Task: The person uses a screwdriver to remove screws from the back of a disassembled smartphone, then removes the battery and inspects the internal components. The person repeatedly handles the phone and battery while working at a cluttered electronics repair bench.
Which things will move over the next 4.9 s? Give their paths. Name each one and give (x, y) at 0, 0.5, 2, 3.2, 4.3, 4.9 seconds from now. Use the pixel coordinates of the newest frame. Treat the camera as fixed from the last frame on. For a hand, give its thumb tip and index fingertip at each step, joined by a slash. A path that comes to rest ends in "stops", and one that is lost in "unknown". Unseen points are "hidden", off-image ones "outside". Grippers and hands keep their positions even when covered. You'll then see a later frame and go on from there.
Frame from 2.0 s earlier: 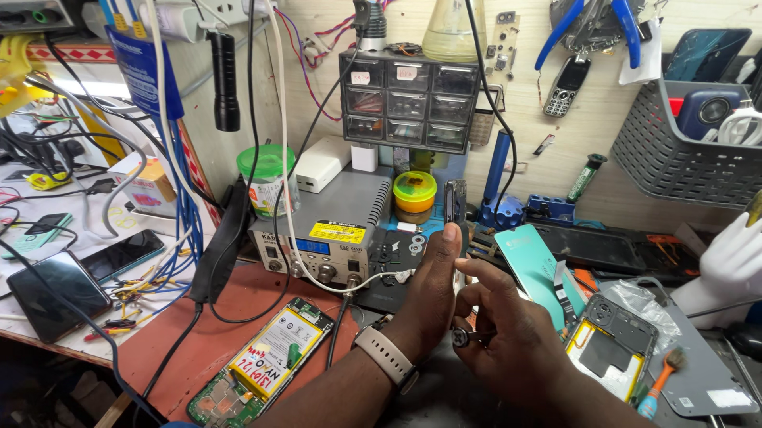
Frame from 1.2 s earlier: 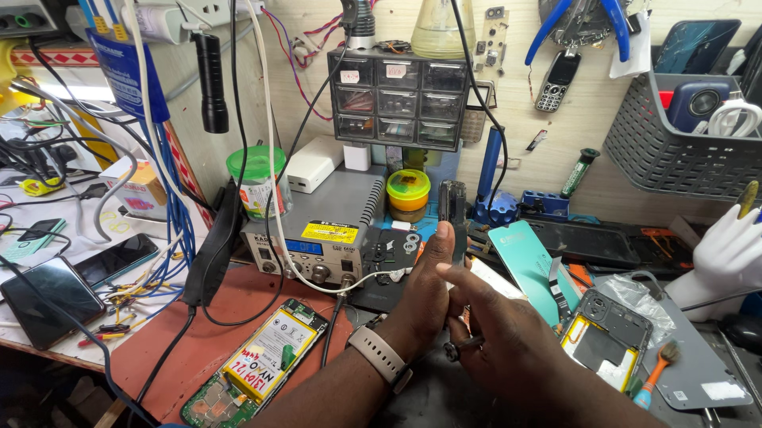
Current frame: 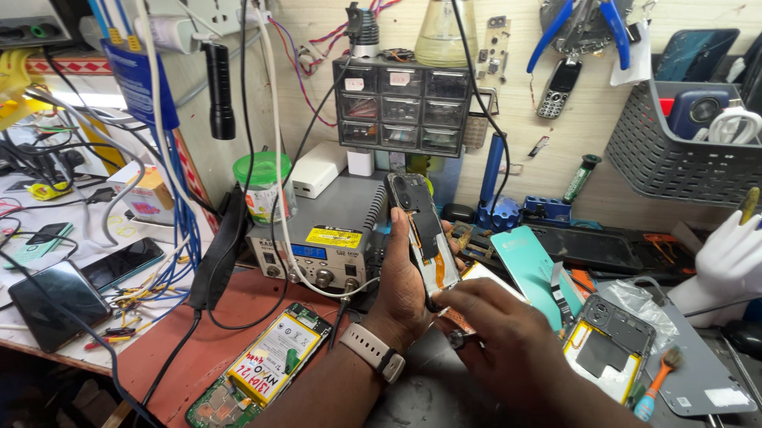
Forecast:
metal precision screwdriver: (462, 339) (472, 338) (537, 283) (512, 298) (499, 288) (485, 296)
left hand: (387, 211)/(444, 224) (389, 210)/(450, 225) (378, 205)/(450, 210) (379, 206)/(435, 202) (376, 204)/(444, 213) (382, 208)/(441, 218)
right hand: (461, 333)/(441, 298) (463, 338)/(469, 317) (494, 282)/(505, 288) (487, 325)/(513, 316) (494, 299)/(511, 278) (479, 309)/(484, 289)

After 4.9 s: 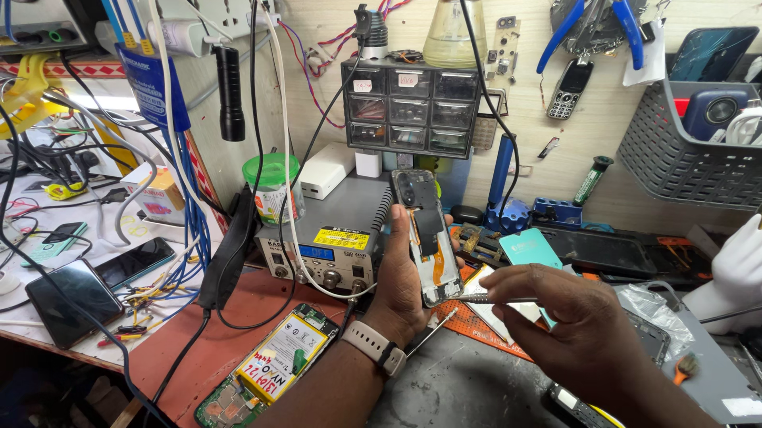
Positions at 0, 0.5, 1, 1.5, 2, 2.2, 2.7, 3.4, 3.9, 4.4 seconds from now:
disassembled smartphone with orange flex cable: (427, 237) (431, 238) (428, 236) (428, 237) (449, 244) (466, 255) (482, 272) (481, 276) (445, 254) (435, 248)
metal precision screwdriver: (494, 298) (494, 300) (497, 295) (545, 271) (508, 286) (494, 303) (498, 316) (499, 320) (502, 306) (501, 309)
left hand: (390, 209)/(449, 220) (399, 210)/(451, 221) (392, 209)/(446, 219) (381, 205)/(457, 214) (403, 209)/(481, 227) (426, 216)/(498, 241) (451, 228)/(510, 257) (453, 229)/(512, 263) (419, 218)/(462, 248) (424, 215)/(452, 240)
right hand: (487, 311)/(492, 291) (506, 305)/(494, 277) (491, 309)/(497, 275) (534, 272)/(525, 273) (480, 331)/(508, 304) (470, 339)/(497, 317) (480, 359)/(502, 335) (481, 362)/(508, 343) (473, 339)/(484, 311) (494, 316)/(498, 292)

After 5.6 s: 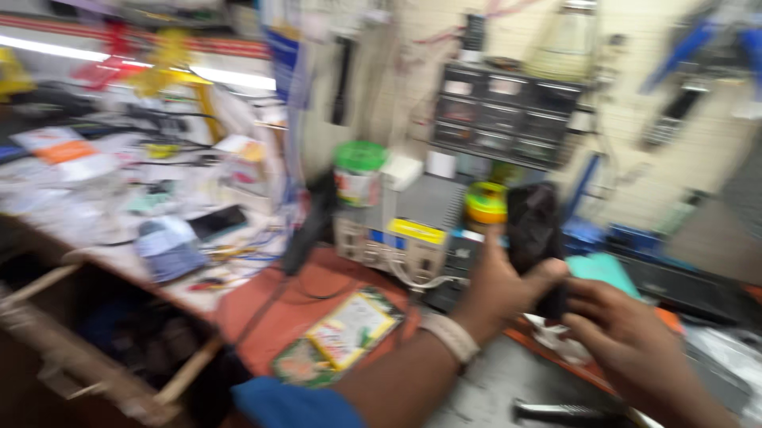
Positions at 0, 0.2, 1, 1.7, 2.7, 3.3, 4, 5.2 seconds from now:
disassembled smartphone with orange flex cable: (536, 246) (565, 228) (534, 248) (528, 248) (518, 255) (526, 265) (525, 259) (516, 251)
left hand: (561, 268)/(512, 226) (579, 252)/(529, 211) (547, 268)/(516, 228) (542, 262)/(517, 229) (556, 281)/(523, 243) (560, 292)/(556, 274) (550, 269)/(565, 277) (529, 277)/(541, 234)
right hand: (577, 326)/(567, 295) (596, 293)/(589, 264) (560, 297)/(550, 280) (571, 304)/(552, 285) (566, 302)/(569, 272) (570, 313)/(584, 268) (564, 307)/(582, 263) (567, 307)/(563, 303)

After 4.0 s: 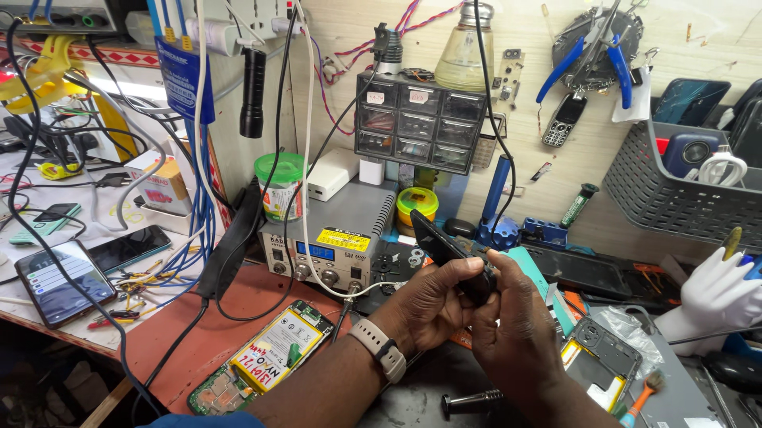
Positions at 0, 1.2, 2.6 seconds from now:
disassembled smartphone with orange flex cable: (451, 254) (444, 247) (426, 239)
left hand: (474, 262)/(488, 267) (456, 271)/(465, 229) (455, 263)/(458, 260)
right hand: (487, 296)/(499, 253) (494, 295)/(491, 292) (479, 385)/(470, 364)

